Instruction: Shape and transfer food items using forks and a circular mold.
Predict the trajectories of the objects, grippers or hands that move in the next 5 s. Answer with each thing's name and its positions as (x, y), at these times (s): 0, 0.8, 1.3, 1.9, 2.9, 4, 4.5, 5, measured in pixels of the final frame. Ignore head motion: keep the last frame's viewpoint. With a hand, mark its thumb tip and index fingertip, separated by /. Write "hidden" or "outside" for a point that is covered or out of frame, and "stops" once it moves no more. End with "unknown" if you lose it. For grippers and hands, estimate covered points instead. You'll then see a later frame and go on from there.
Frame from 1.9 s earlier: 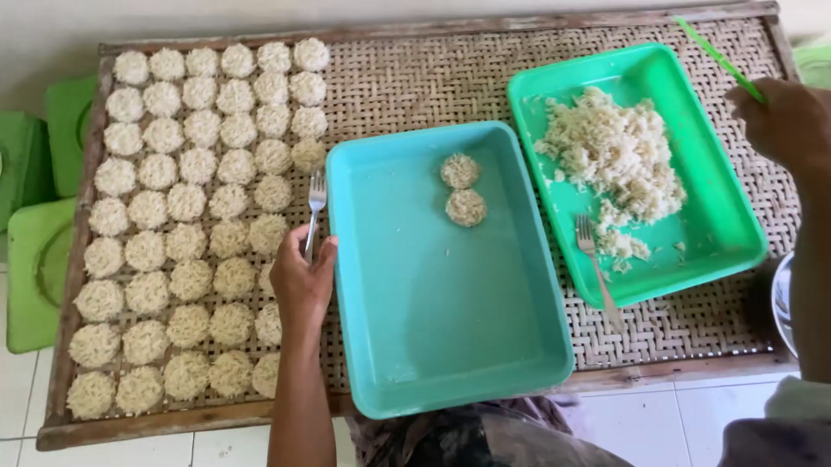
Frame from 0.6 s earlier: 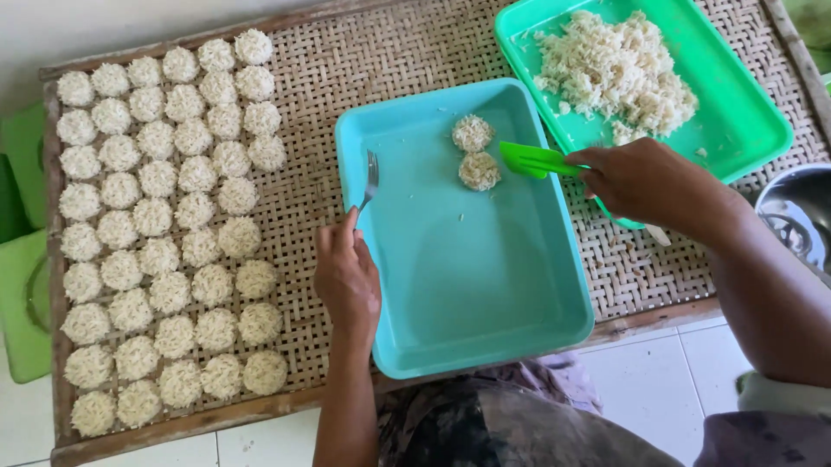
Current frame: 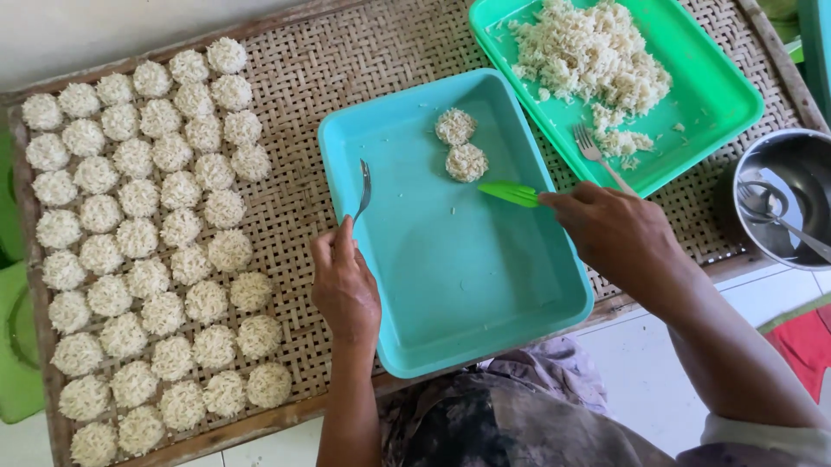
green plastic spatula: (526, 196) (543, 146) (542, 194) (491, 181) (563, 213) (489, 212) (510, 228) (526, 218)
metal fork: (362, 201) (417, 201) (415, 190) (430, 196) (433, 253) (398, 241) (413, 242) (430, 246)
round rice cake: (466, 162) (466, 162) (466, 162) (468, 155) (477, 216) (486, 224) (478, 216) (482, 212)
left hand: (352, 242)/(348, 220) (396, 232)/(394, 202) (401, 226)/(400, 200) (409, 230)/(416, 208) (414, 290)/(417, 263) (384, 284)/(383, 256) (398, 282)/(396, 254) (413, 284)/(412, 258)
right hand: (562, 213)/(547, 206) (577, 179)/(563, 153) (585, 207)/(559, 190) (517, 208)/(502, 191) (619, 221)/(602, 205) (532, 207)/(522, 207) (571, 229)/(530, 210) (597, 226)/(551, 200)

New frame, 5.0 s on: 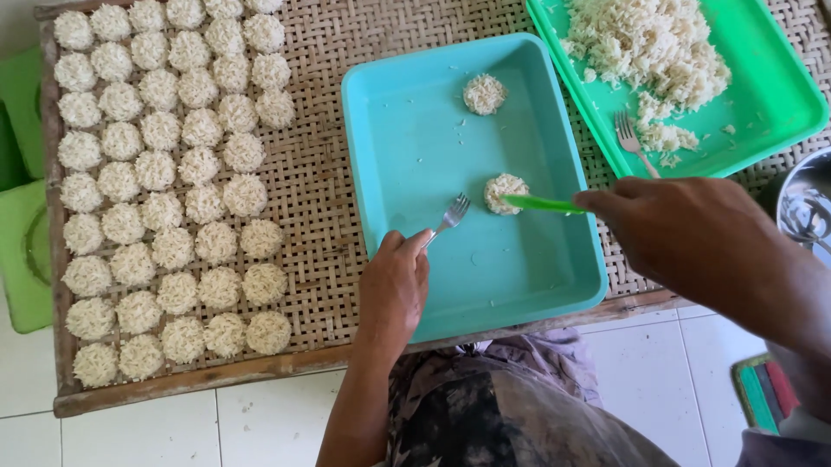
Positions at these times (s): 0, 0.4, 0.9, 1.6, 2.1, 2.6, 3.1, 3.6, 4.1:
green plastic spatula: (552, 205) (560, 199) (544, 194) (542, 212) (562, 198) (562, 190) (563, 186) (559, 189) (556, 197)
metal fork: (447, 222) (453, 225) (455, 228) (453, 231) (487, 217) (489, 216) (487, 222) (450, 223) (445, 223)
left hand: (424, 258)/(426, 232) (430, 261)/(434, 235) (432, 266)/(434, 238) (429, 267)/(433, 241) (461, 261)/(466, 229) (461, 257)/(467, 227) (456, 261)/(462, 233) (426, 265)/(427, 237) (421, 262)/(422, 237)
right hand: (626, 222)/(581, 189) (610, 213)/(612, 204) (598, 213)/(576, 186) (606, 207)/(572, 193) (626, 209)/(600, 191) (632, 194)/(605, 184) (629, 188)/(604, 177) (626, 196)/(601, 178) (623, 217)/(591, 198)

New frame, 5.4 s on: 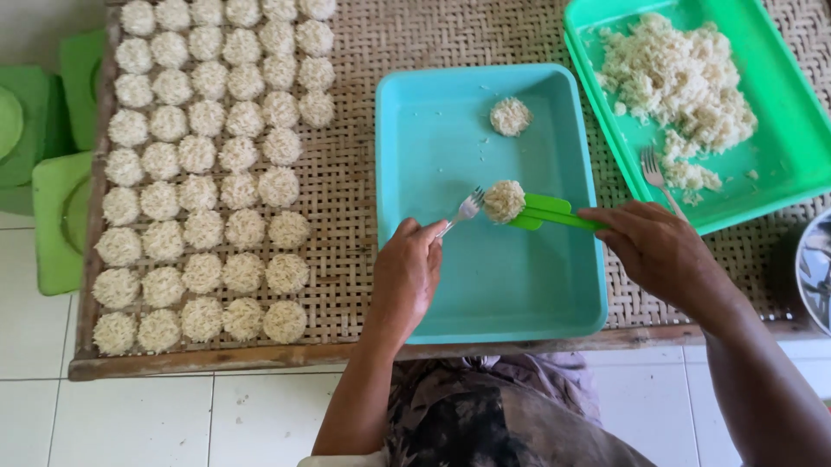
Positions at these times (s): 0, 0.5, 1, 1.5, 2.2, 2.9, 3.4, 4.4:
green plastic spatula: (556, 215) (361, 123) (342, 125) (343, 102) (328, 123) (292, 120) (282, 133) (269, 129)
metal fork: (462, 214) (270, 160) (260, 153) (299, 163) (287, 191) stops
round rice cake: (504, 201) (307, 134) (294, 140) (291, 143) (291, 143) (293, 145) (302, 142) (307, 141)
left hand: (438, 246)/(444, 224) (253, 202)/(260, 181) (245, 195)/(249, 177) (280, 195)/(282, 175) (274, 222)/(277, 206) (280, 227)/(278, 199) stops
right hand: (600, 234)/(584, 212) (406, 113)/(386, 110) (378, 110)/(365, 110) (389, 93)/(373, 88) (370, 123)/(355, 115) (324, 93)/(346, 112) (315, 111)/(325, 108) (291, 85)/(305, 95)

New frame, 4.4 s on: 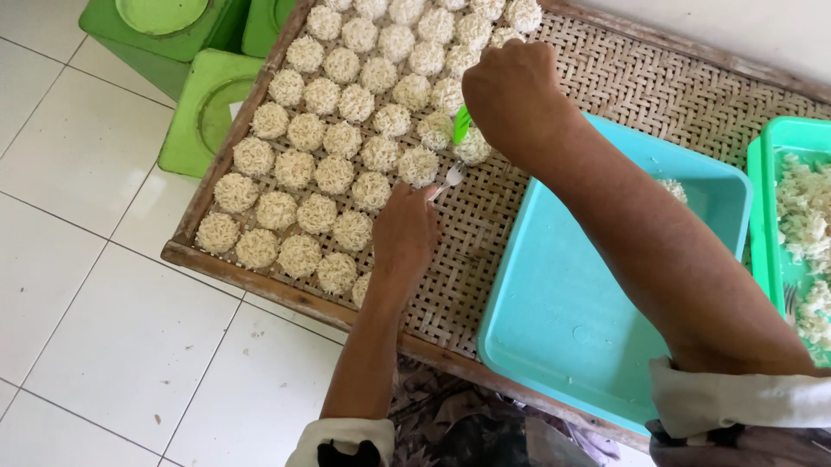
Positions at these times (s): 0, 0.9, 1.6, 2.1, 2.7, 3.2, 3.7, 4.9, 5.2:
green plastic spatula: (462, 122) (482, 121) (740, 270) (688, 263) (749, 245) (746, 268) (763, 227) (689, 198) (680, 206)
metal fork: (448, 180) (451, 178) (576, 173) (581, 185) (573, 186) stops
round rice cake: (673, 192) (673, 192) (673, 192) (673, 192) (673, 192) (673, 192) (676, 187) (645, 215) (657, 224)
left hand: (430, 208)/(431, 187) (429, 205)/(434, 187) (540, 199)/(543, 190) (545, 207)/(553, 196) (538, 209)/(545, 195) (541, 207)/(549, 191) (536, 210)/(547, 190) stops
right hand: (503, 92)/(514, 106) (538, 93)/(550, 106) (790, 322)/(776, 289) (714, 319)/(703, 302) (787, 286)/(780, 266) outside/(790, 288) (824, 276)/(800, 245) (758, 215)/(729, 194) (756, 215)/(737, 208)

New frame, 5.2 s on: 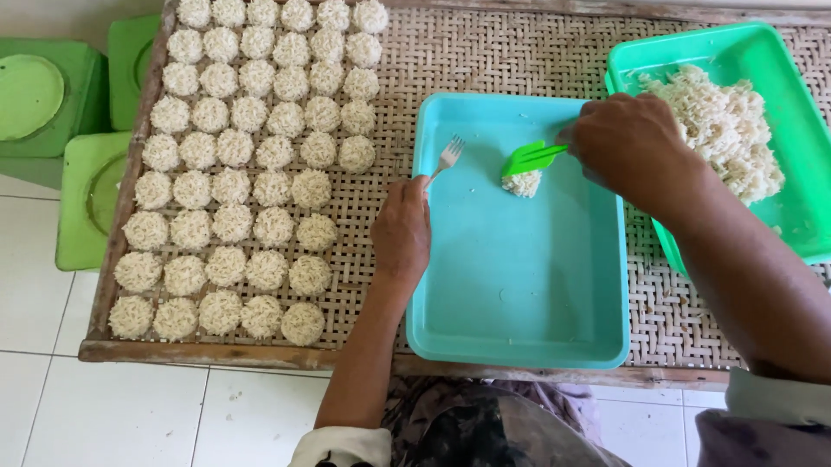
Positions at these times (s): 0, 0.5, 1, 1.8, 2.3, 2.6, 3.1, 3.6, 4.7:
green plastic spatula: (538, 157) (574, 169) (575, 179) (591, 131) (571, 130) (565, 123) (524, 144) (552, 175) (553, 167)
metal fork: (444, 162) (445, 170) (446, 170) (445, 172) (450, 172) (447, 172) (448, 169) (448, 173) (462, 166)
round rice cake: (522, 179) (530, 174) (529, 144) (529, 144) (529, 144) (529, 144) (519, 169) (536, 164) (516, 147)
left hand: (422, 200)/(422, 178) (417, 205)/(419, 188) (420, 200)/(420, 189) (419, 200)/(419, 190) (422, 201)/(420, 191) (422, 199)/(421, 190) (422, 198)/(423, 187) (423, 198)/(422, 192) (438, 192)/(436, 182)
right hand: (595, 146)/(581, 146) (647, 145)/(618, 145) (644, 172)/(613, 162) (627, 140)/(610, 130) (607, 134)/(596, 135) (611, 135)/(591, 122) (558, 146)/(548, 145) (598, 179)/(574, 173) (596, 165)/(592, 170)

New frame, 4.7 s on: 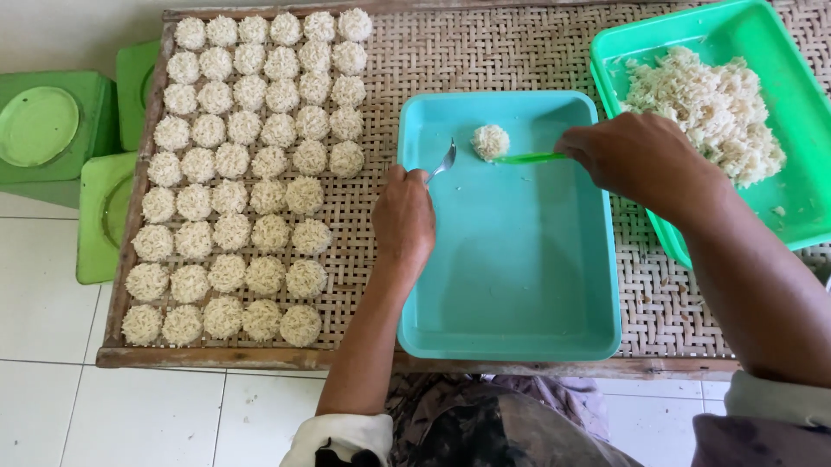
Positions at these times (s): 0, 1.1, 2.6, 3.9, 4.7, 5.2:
green plastic spatula: (532, 158) (543, 170) (471, 160) (372, 183) (379, 182) (479, 266)
metal fork: (444, 163) (456, 157) (376, 177) (330, 223) (308, 236) (458, 234)
round rice cake: (490, 141) (514, 141) (421, 143) (333, 204) (346, 197) (346, 197)
left hand: (421, 191)/(419, 180) (434, 181)/(433, 174) (348, 205)/(354, 193) (309, 252)/(312, 239) (294, 263)/(296, 251) (436, 290)/(445, 277)
right hand: (574, 154)/(572, 159) (599, 161)/(580, 167) (513, 180)/(495, 155) (410, 173)/(394, 167) (421, 170)/(405, 161) (538, 294)/(532, 267)

